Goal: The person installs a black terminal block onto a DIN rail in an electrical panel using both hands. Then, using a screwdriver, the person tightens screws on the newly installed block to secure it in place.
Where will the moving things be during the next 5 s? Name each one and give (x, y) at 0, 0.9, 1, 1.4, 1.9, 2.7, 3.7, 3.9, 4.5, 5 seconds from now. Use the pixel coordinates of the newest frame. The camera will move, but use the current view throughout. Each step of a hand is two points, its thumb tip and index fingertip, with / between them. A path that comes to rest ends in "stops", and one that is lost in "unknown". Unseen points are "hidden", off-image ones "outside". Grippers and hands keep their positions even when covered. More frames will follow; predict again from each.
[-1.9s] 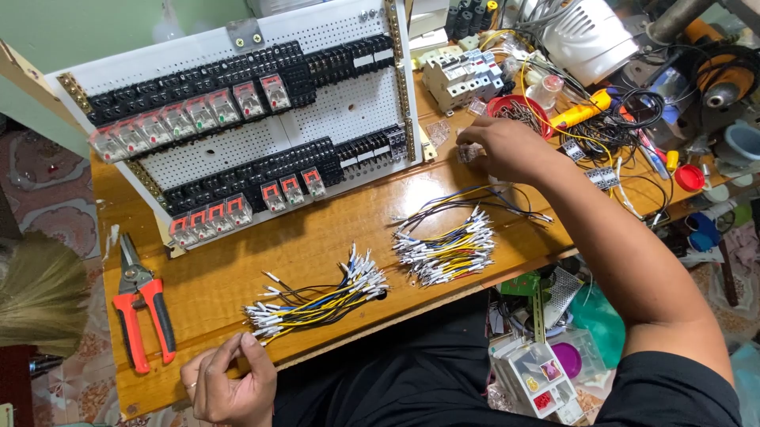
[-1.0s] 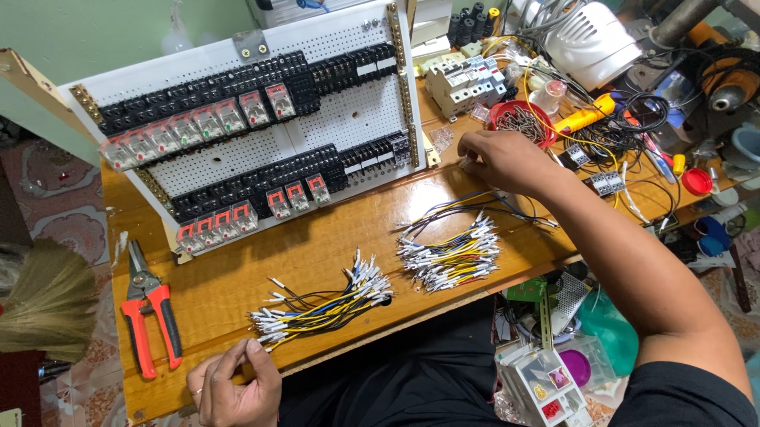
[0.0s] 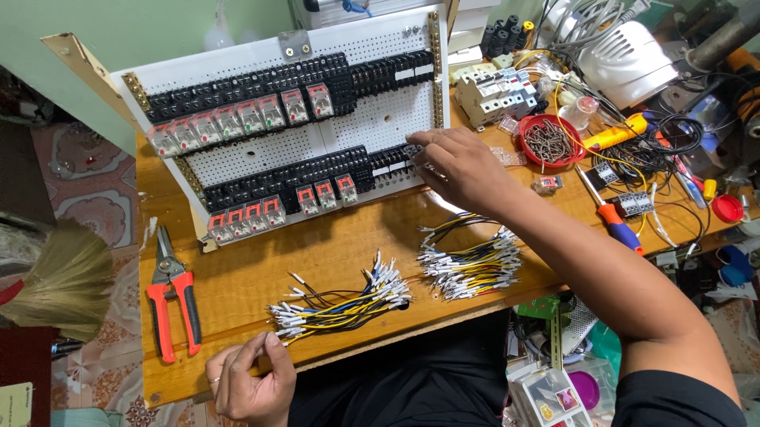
clear plastic terminal cover: (503, 155) (503, 155) (503, 155) (503, 155) (503, 155) (503, 155) (499, 155) (497, 152) (401, 169) (397, 168)
right hand: (414, 167)/(419, 159) (411, 169)/(410, 150) (411, 169)/(409, 149) (411, 171)/(409, 149) (416, 164)/(408, 145) (420, 153)/(421, 160) (502, 167)/(485, 134) (489, 165)/(488, 132) (401, 179)/(390, 151) (398, 179)/(387, 152)

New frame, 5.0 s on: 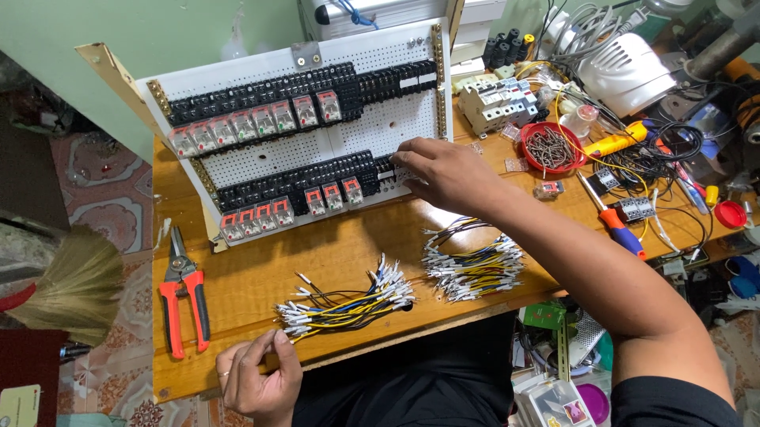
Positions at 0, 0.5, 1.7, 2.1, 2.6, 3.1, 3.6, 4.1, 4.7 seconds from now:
clear plastic terminal cover: (517, 165) (517, 165) (517, 165) (517, 165) (517, 165) (513, 163) (514, 164) (511, 164) (500, 172)
right hand: (404, 183)/(393, 157) (403, 179)/(397, 161) (417, 167)/(406, 164) (425, 167)/(406, 164) (516, 157)/(501, 139) (515, 159)/(516, 163) (520, 163)/(520, 165) (508, 166)/(510, 161) (492, 179)/(491, 166)

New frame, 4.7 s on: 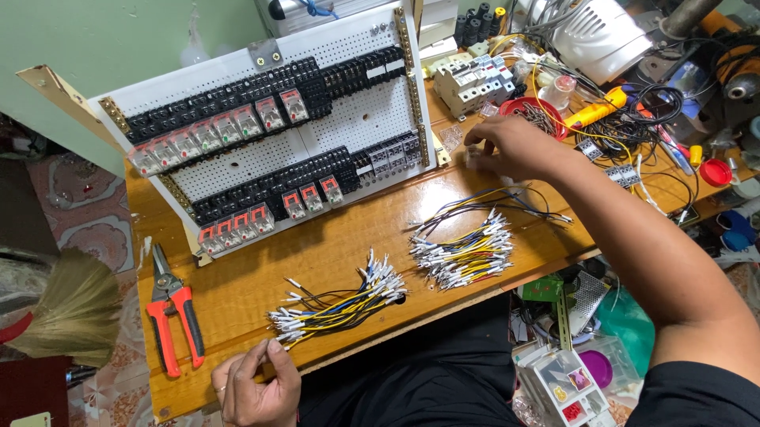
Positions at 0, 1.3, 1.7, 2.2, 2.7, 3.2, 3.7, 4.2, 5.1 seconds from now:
clear plastic terminal cover: (476, 155) (369, 173) (367, 174) (370, 164) (370, 157) (364, 158) (368, 163) (371, 161) (365, 176)
right hand: (470, 163)/(468, 150) (370, 184)/(361, 163) (370, 183)/(359, 159) (372, 174)/(369, 149) (363, 169)/(367, 146) (354, 178)/(356, 143) (366, 170)/(369, 152) (375, 170)/(376, 156) (360, 189)/(369, 179)

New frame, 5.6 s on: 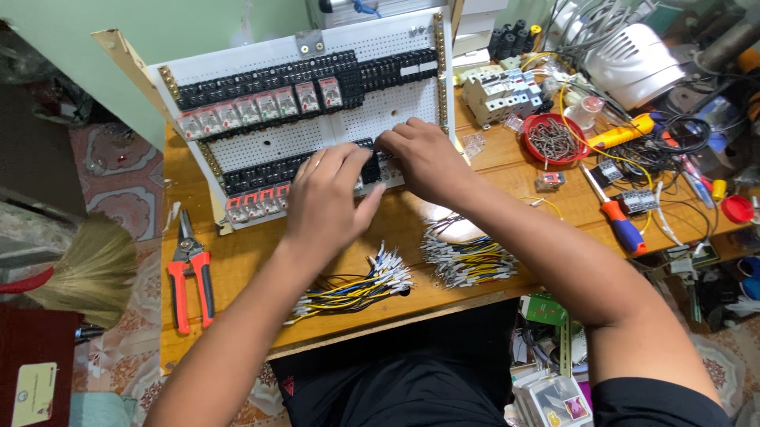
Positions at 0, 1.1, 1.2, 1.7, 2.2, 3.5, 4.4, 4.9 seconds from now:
clear plastic terminal cover: (474, 142) (476, 144) (479, 144) (489, 132) (396, 90) (370, 72) (371, 77) (368, 78)
left hand: (377, 185)/(369, 154) (380, 176)/(374, 152) (379, 175)/(373, 152) (379, 174)/(374, 151) (372, 152)/(371, 154) stops
right hand: (387, 160)/(383, 149) (486, 148)/(476, 129) (488, 151)/(478, 128) (498, 145)/(482, 119) (395, 108)/(388, 73) (360, 91)/(366, 52) (374, 88)/(368, 64) (383, 68)/(380, 69)

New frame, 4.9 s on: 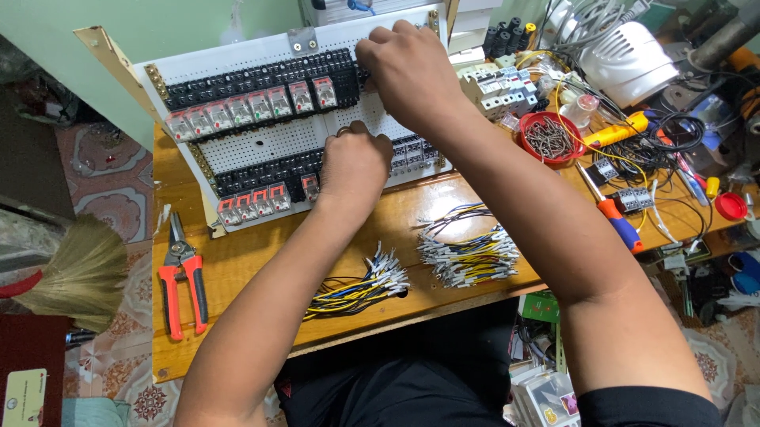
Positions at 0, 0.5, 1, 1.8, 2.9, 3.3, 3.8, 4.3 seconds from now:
clear plastic terminal cover: (475, 154) (475, 154) (475, 149) (467, 100) (386, 68) stops
left hand: (367, 157)/(370, 164) (371, 146)/(387, 96) (392, 179)/(371, 79) (377, 169)/(371, 78) (366, 147)/(366, 80) (363, 148)/(367, 78) (366, 158)/(360, 155) (387, 177)/(379, 78)
right hand: (380, 67)/(377, 69) (389, 92)/(385, 63) (488, 159)/(466, 141) (464, 110)/(466, 93) (389, 82)/(383, 46) (387, 92)/(379, 53) (394, 72)/(377, 58) (462, 32)/(468, 12)

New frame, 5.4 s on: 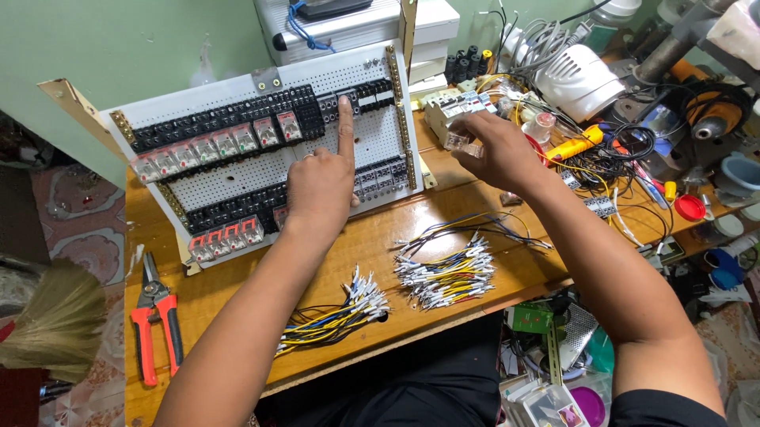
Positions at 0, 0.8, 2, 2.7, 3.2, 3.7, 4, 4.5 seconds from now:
clear plastic terminal cover: (461, 142) (382, 96) (367, 100) stops
left hand: (361, 206)/(340, 106) (334, 181)/(342, 108) (332, 169)/(343, 109) (357, 202)/(345, 111) (333, 190)/(362, 110) (347, 203)/(351, 117) stops
right hand: (457, 155)/(454, 129) (387, 97)/(376, 92) (365, 117)/(357, 87) (401, 107)/(392, 80) (414, 112)/(396, 85) (472, 154)/(471, 143) (475, 161)/(470, 146) (458, 164)/(461, 150)

